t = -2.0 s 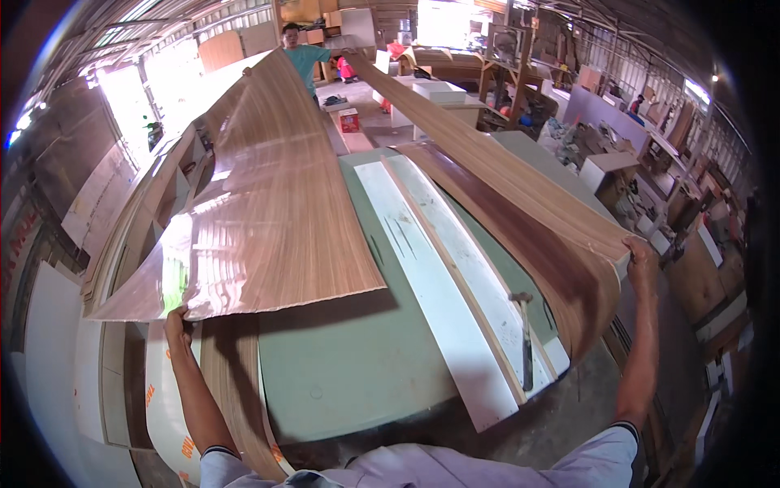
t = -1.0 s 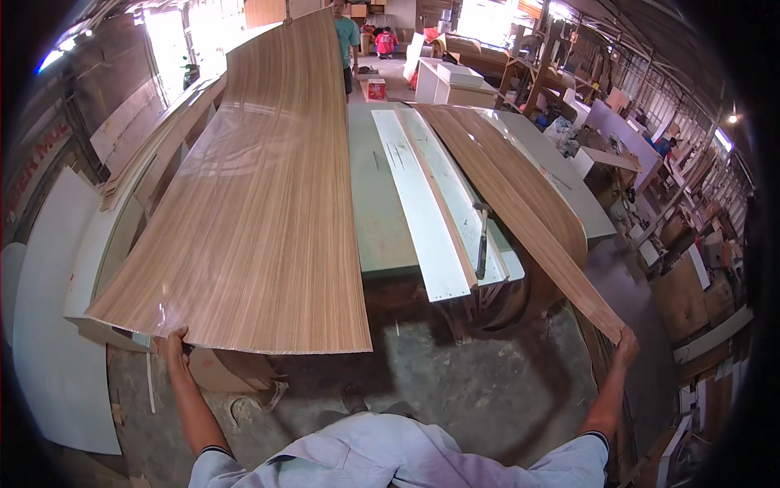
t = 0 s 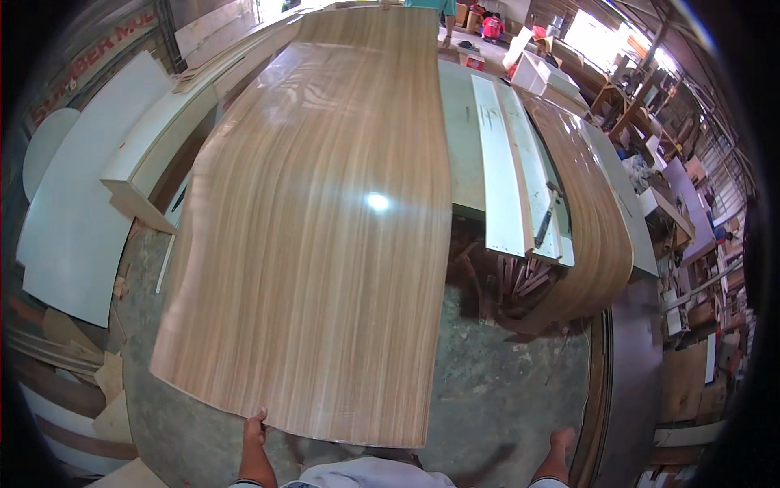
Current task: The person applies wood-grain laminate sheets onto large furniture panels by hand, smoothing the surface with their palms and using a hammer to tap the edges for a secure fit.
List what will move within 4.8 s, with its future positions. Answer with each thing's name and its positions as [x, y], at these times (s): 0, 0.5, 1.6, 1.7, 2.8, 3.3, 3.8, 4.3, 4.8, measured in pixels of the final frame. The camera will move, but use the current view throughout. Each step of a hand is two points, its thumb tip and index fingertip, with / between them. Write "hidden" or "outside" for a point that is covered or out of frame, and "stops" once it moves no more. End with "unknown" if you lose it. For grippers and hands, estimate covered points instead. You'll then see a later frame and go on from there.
wide wood-grain laminate sheet: [331, 201] [323, 188] [320, 136] [329, 137] [297, 137] [297, 148] [278, 194] [325, 199] [310, 230]
left hand: [266, 407]/[266, 409] [284, 382]/[282, 388] [187, 172]/[176, 180] [192, 168]/[182, 177] [136, 150]/[152, 161] [95, 141]/[112, 145] [89, 151]/[110, 167] [107, 222]/[123, 229] [97, 242]/[113, 249]
right hand: [561, 428]/[563, 429] [510, 377]/[517, 372] [445, 163]/[462, 169] [452, 162]/[463, 171] [524, 152]/[516, 162] [571, 138]/[567, 141] [612, 152]/[602, 152] [595, 214]/[585, 215] [574, 248]/[560, 257]

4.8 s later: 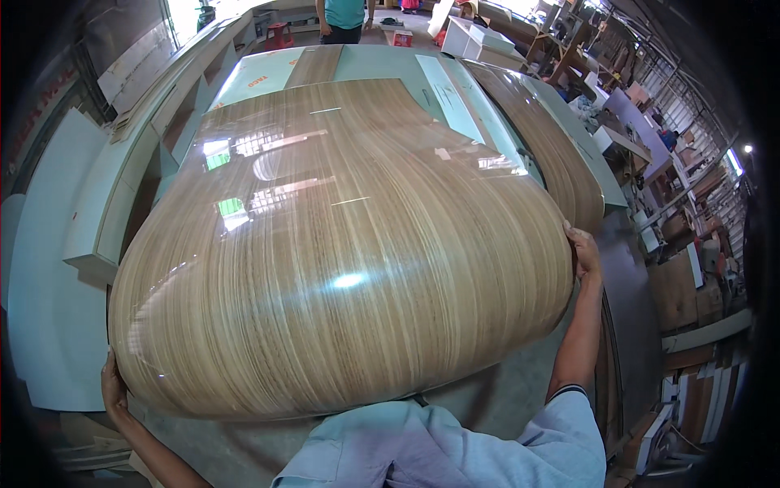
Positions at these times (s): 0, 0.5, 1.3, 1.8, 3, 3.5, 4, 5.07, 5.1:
wide wood-grain laminate sheet: [341, 262] [331, 292] [369, 314] [420, 328] [398, 246] [397, 244] [390, 241] [385, 229] [384, 229]
left hand: [106, 345]/[122, 341] [150, 349]/[164, 355] [125, 344]/[141, 343] [113, 336]/[129, 329] [169, 255]/[170, 276] [172, 238]/[172, 249] [169, 225]/[168, 246] [171, 211]/[169, 230] [172, 211]/[169, 230]
right hand: [570, 222]/[557, 229] [531, 273]/[525, 286] [568, 261]/[560, 266] [619, 239]/[612, 241] [538, 244]/[534, 246] [536, 244]/[532, 245] [537, 231]/[532, 235] [534, 222]/[529, 226] [533, 222]/[529, 226]

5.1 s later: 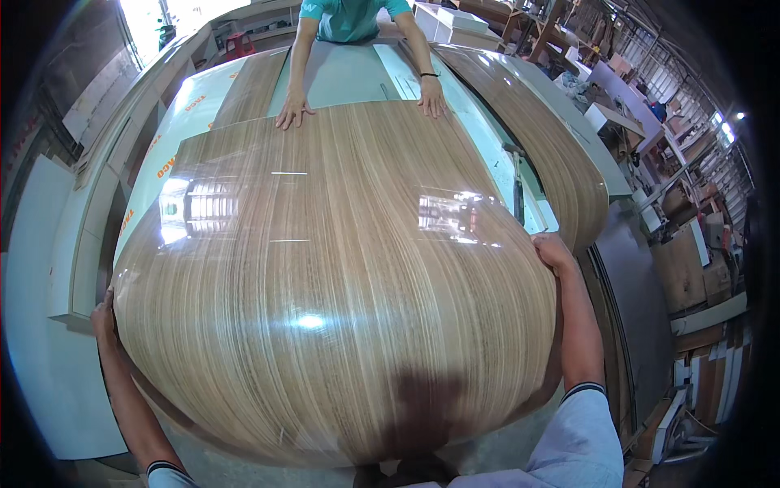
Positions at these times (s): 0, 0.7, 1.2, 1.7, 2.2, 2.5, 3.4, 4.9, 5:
wide wood-grain laminate sheet: [331, 287] [334, 268] [337, 251] [333, 240] [322, 229] [329, 229] [328, 236] [319, 211] [324, 215]
left hand: [110, 284]/[115, 302] [129, 281]/[129, 302] [142, 267]/[142, 289] [149, 253]/[148, 277] [155, 235]/[152, 253] [141, 274]/[131, 284] [177, 391]/[184, 403] [198, 388]/[201, 394] [197, 389]/[202, 396]
right hand: [534, 239]/[529, 243] [515, 231]/[520, 246] [522, 280]/[527, 297] [429, 247]/[440, 225] [417, 215]/[428, 196] [415, 203]/[425, 186] unknown

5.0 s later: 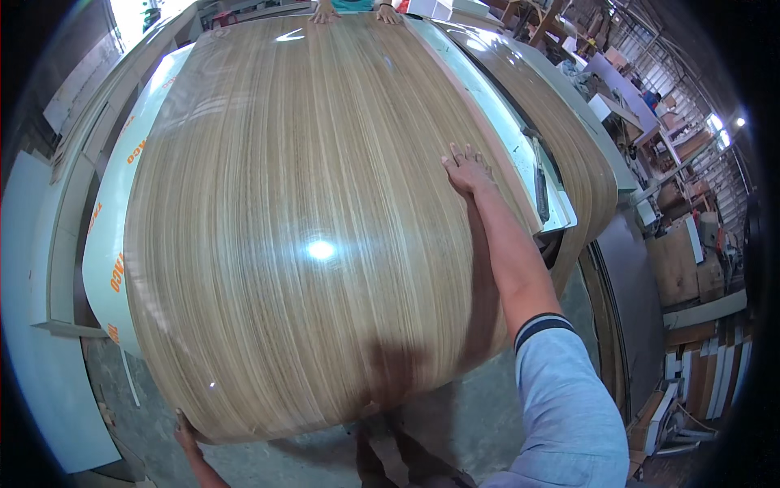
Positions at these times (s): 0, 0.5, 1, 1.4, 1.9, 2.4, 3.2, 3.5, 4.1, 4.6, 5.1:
wide wood-grain laminate sheet: [319, 201] [322, 202] [329, 187] [324, 188] [325, 182] [322, 210] [331, 214] [322, 188] [334, 170] [322, 139] [317, 102]
left hand: [183, 404]/[189, 409] [150, 383]/[156, 393] [137, 337]/[140, 355] [135, 323]/[135, 337] [132, 319]/[128, 335] [337, 416]/[359, 420] [366, 436]/[371, 434] [374, 444]/[376, 439] [368, 448]/[366, 441] [363, 432]/[350, 419] [350, 366]/[330, 347]

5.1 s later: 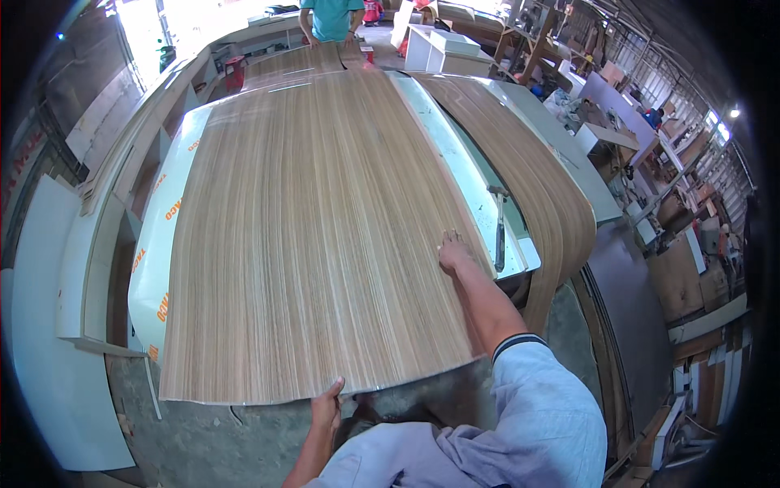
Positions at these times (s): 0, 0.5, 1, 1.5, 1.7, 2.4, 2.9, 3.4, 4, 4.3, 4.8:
wide wood-grain laminate sheet: [317, 183] [321, 160] [325, 132] [317, 119] [316, 117] [317, 110] [314, 110] [307, 103] [303, 98] [297, 99] [304, 84]
narrow wood-grain laminate strip: hidden hidden hidden hidden hidden [388, 111] [390, 109] [387, 99] [374, 91] [366, 83] [412, 62]
left hand: [341, 378]/[328, 365] [333, 303]/[325, 297] [318, 242]/[318, 246] [313, 199]/[309, 203] [312, 185]/[308, 188] [307, 154]/[304, 157] [310, 148]/[306, 150] [302, 144]/[298, 147] [299, 147]/[298, 150] [291, 146]/[290, 149] [267, 123]/[266, 125]
right hand: [440, 244]/[448, 228] [445, 249]/[447, 227] [436, 242]/[429, 208] [417, 200]/[420, 173] [411, 187]/[415, 163] [398, 154]/[402, 136] [399, 150]/[402, 131] [398, 136]/[401, 125] [372, 114]/[386, 110] [375, 94]/[375, 92] [457, 49]/[459, 48]

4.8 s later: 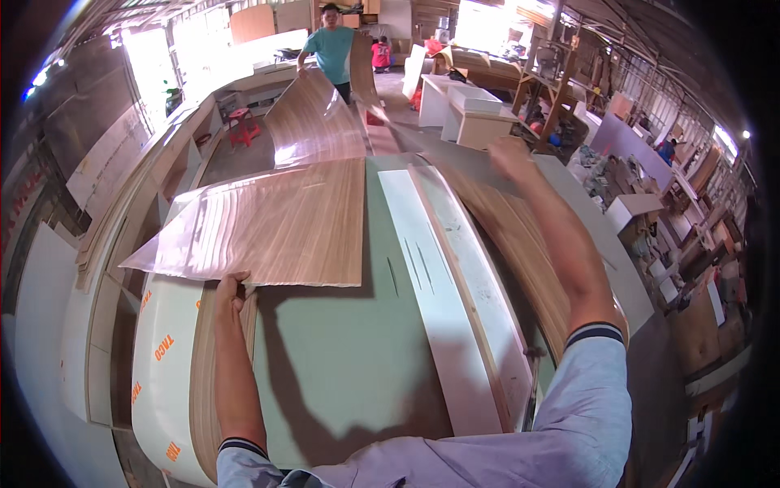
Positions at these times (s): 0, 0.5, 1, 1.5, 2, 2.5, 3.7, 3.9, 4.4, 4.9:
wide wood-grain laminate sheet: [292, 189] [263, 225] [243, 326] [249, 446] [282, 475] [300, 443] [239, 455] outside hidden hidden
narrow wood-grain laminate strip: [427, 146] [501, 168] [524, 256] [558, 354] [575, 354] stops
left hand: [244, 268]/[245, 267] [220, 350]/[219, 346] [232, 465]/[232, 456] outside outside outside [144, 465]/[155, 463] outside/[136, 482] unknown
right hand: [496, 158]/[498, 156] [621, 260]/[620, 257] [624, 375]/[623, 377] [609, 456]/[610, 455] outside [428, 480]/[444, 458] [408, 462]/[401, 452] outside unknown

